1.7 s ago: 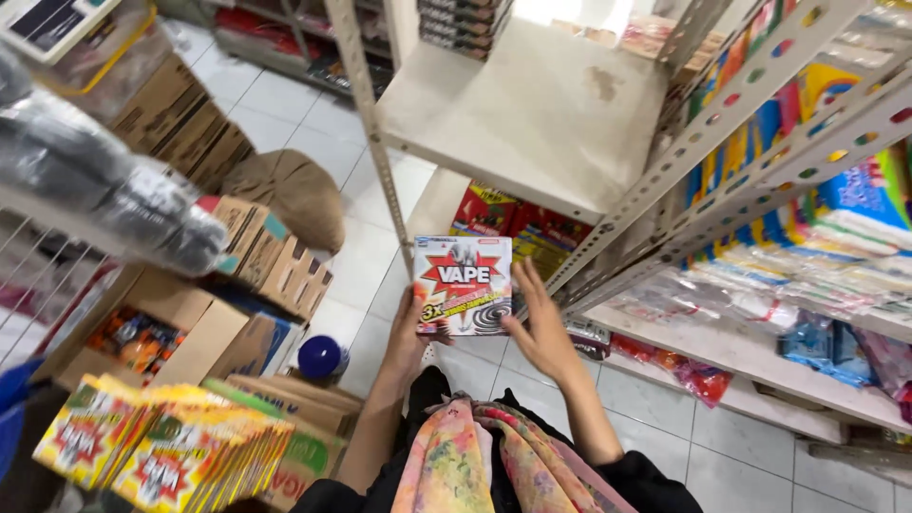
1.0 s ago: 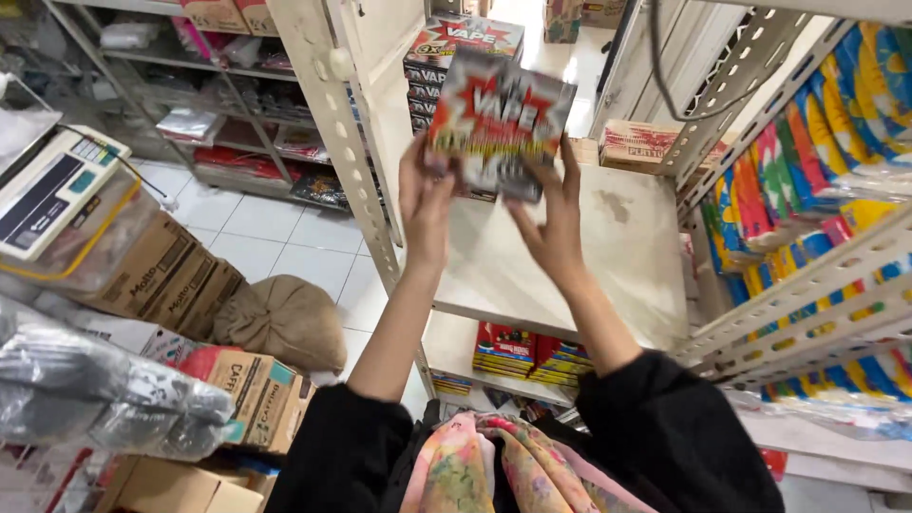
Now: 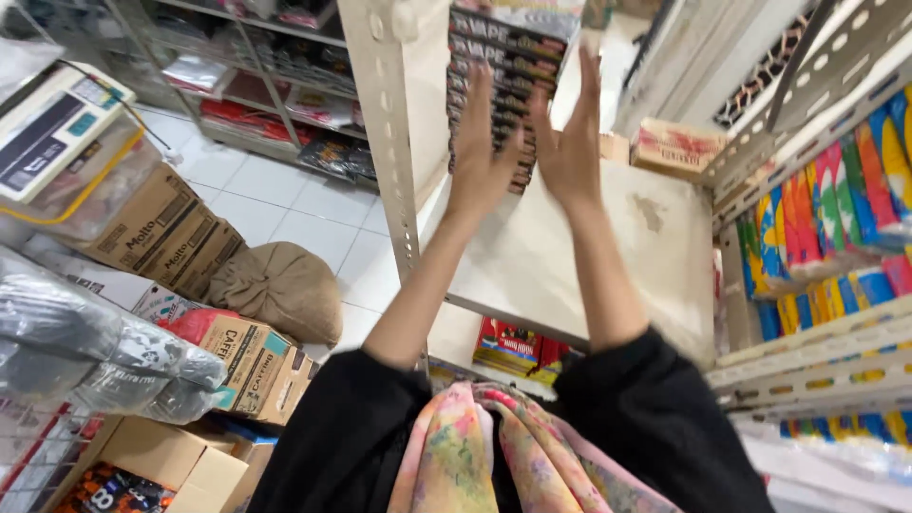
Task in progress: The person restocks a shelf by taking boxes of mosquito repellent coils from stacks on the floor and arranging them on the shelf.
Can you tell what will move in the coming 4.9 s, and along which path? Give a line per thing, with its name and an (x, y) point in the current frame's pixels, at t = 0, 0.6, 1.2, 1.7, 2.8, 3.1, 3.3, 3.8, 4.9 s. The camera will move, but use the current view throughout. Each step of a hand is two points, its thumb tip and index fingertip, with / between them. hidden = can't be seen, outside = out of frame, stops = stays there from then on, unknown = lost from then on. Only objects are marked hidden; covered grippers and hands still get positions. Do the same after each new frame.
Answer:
yellow VAPE coil box: outside outside outside outside outside outside outside (501, 505) (491, 224)
left hand: (521, 129)/(480, 66) (398, 512)/(393, 480) outside outside outside outside outside outside/(474, 505) (477, 287)/(467, 244)
right hand: (536, 99)/(590, 50) (432, 472)/(418, 450) outside outside outside outside outside outside (481, 263)/(494, 234)

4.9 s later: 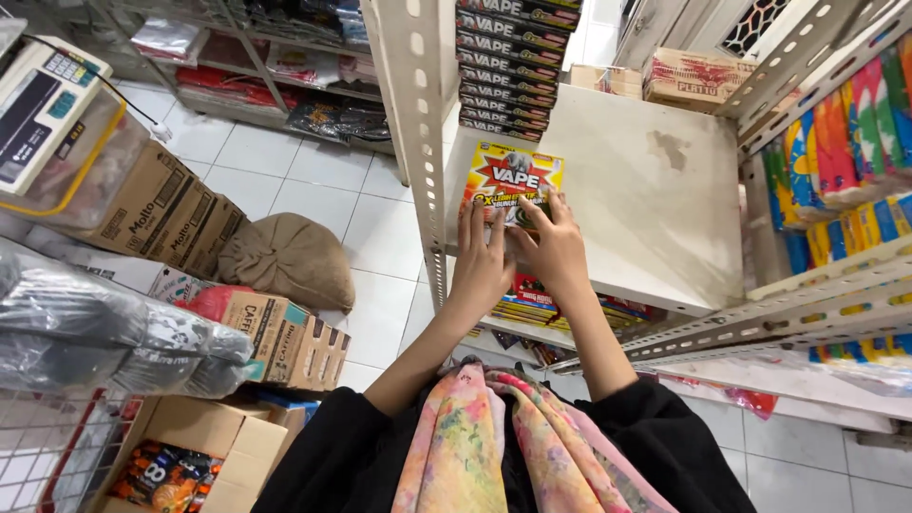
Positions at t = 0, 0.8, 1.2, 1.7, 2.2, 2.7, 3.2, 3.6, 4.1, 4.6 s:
yellow VAPE coil box: (513, 185) (490, 162) stops
yellow VAPE coil box: outside outside outside outside outside outside outside outside (444, 462) (540, 320)
left hand: (509, 255)/(497, 211) (500, 255)/(489, 213) (457, 421)/(430, 390) outside outside outside outside outside outside/(407, 492) (507, 374)/(491, 325)
right hand: (512, 229)/(524, 198) (494, 204)/(507, 168) (479, 377)/(472, 366) outside outside outside outside outside (497, 477)/(489, 427) (552, 391)/(581, 342)

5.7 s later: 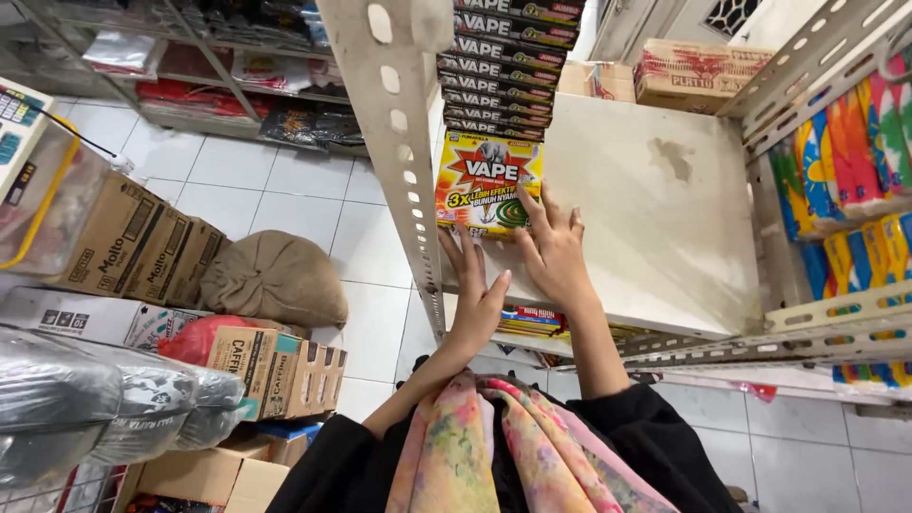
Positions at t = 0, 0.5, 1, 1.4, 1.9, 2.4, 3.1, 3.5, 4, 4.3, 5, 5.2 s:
yellow VAPE coil box: outside outside outside outside outside outside outside outside (479, 483) (542, 392) (492, 181) (489, 172)
left hand: (508, 272)/(456, 221) (491, 283)/(456, 235) (438, 475)/(413, 452) outside outside outside outside outside outside/(441, 495) (496, 433)/(479, 385) (507, 252)/(446, 211) (500, 251)/(438, 209)
right hand: (517, 232)/(524, 186) (522, 227)/(542, 189) (505, 337)/(500, 327) outside outside outside outside outside (558, 485)/(532, 421) (578, 475)/(586, 400) (512, 232)/(512, 196) (506, 230)/(507, 187)

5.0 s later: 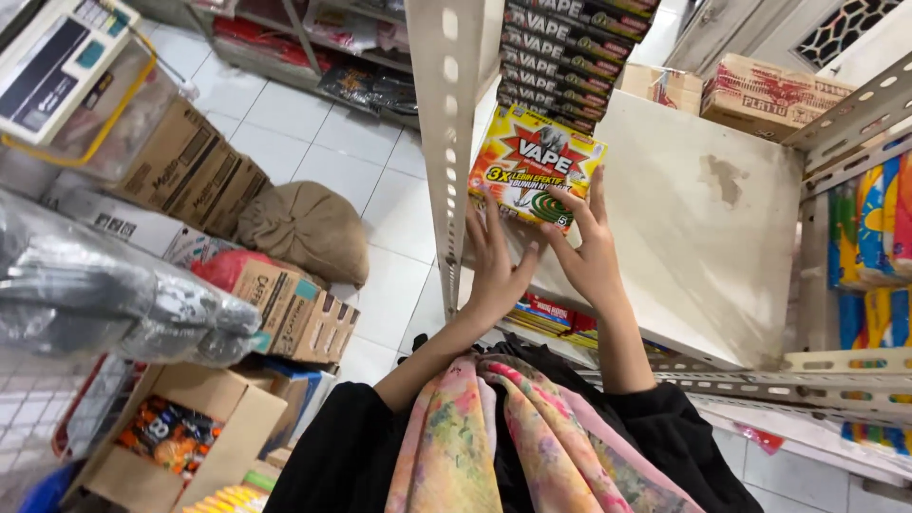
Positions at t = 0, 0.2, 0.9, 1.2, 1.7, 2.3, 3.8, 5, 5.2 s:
yellow VAPE coil box: (536, 168) (535, 161) (514, 130) stops
yellow VAPE coil box: outside outside outside outside outside outside (471, 446) (592, 159) (557, 127)
left hand: (535, 242)/(484, 190) (528, 240)/(476, 187) (519, 234)/(468, 183) (533, 348)/(505, 296) outside/(372, 493) outside (446, 498)/(421, 447) (514, 197)/(523, 153) (523, 170)/(493, 127)
right hand: (545, 223)/(553, 187) (540, 220)/(550, 177) (548, 215)/(573, 169) (549, 335)/(562, 294) (421, 505)/(406, 488) outside outside/(418, 493) (580, 223)/(621, 175) (558, 180)/(589, 138)

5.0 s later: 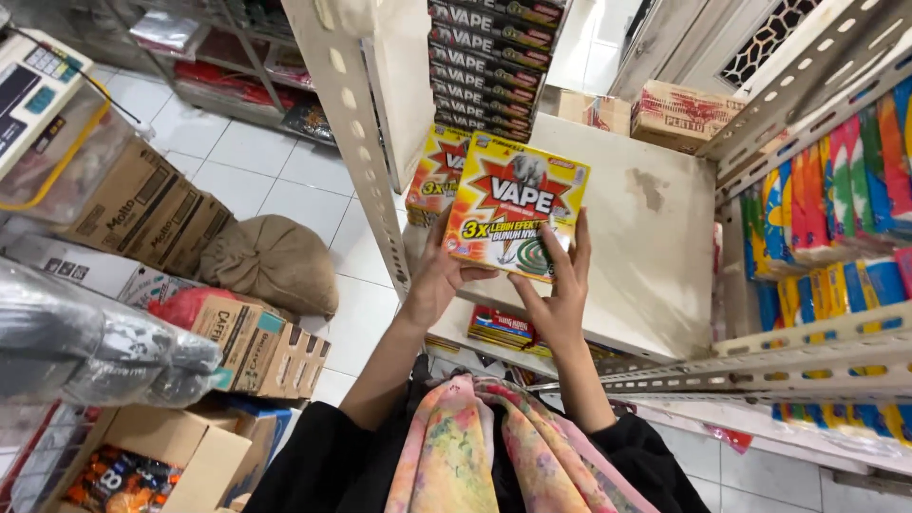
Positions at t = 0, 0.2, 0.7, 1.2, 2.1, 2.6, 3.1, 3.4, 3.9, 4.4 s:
yellow VAPE coil box: (516, 207) (484, 175) (468, 154) (479, 156) (461, 158) stops
left hand: (441, 248)/(453, 202) (455, 218)/(424, 178) (450, 207)/(408, 175) (451, 211)/(410, 171) (464, 250)/(419, 205) (423, 408)/(412, 377) outside outside outside outside
right hand: (511, 269)/(542, 222) (490, 227)/(512, 185) (478, 200)/(505, 168) (487, 206)/(506, 184) (494, 214)/(510, 192) (428, 385)/(420, 371) outside outside outside outside

